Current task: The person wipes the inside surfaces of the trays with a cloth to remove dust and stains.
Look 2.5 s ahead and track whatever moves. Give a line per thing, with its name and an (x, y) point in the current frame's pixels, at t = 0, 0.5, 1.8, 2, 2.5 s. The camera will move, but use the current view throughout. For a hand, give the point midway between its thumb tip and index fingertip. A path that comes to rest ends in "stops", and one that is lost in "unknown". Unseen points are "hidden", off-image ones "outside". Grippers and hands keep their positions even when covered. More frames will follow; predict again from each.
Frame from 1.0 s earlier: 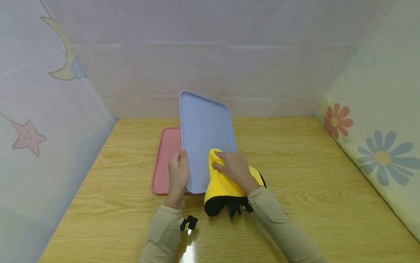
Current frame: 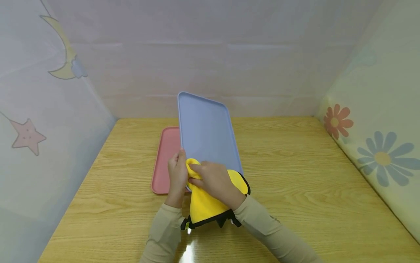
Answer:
yellow and black cloth: (213, 195) (215, 200) (233, 194) (236, 194) (243, 196)
right hand: (193, 176) (194, 183) (215, 175) (219, 175) (231, 176)

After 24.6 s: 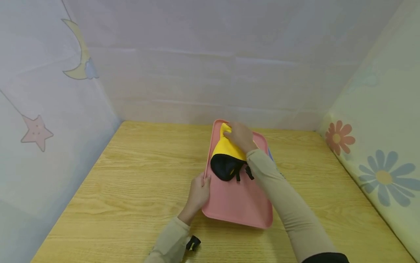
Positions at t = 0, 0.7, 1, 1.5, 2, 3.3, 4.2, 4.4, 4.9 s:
pink tray: (239, 172) (232, 169) (229, 168) (225, 165) (228, 166) (233, 169) (236, 173) (235, 172) (231, 170)
yellow and black cloth: (230, 154) (236, 155) (242, 156) (249, 158) (244, 159) (225, 161) (225, 161) (226, 161) (230, 162)
left hand: (215, 179) (209, 175) (207, 175) (204, 174) (206, 175) (211, 176) (213, 177) (212, 178) (208, 175)
right hand: (229, 129) (240, 132) (245, 135) (251, 137) (246, 136) (223, 134) (217, 138) (218, 136) (226, 137)

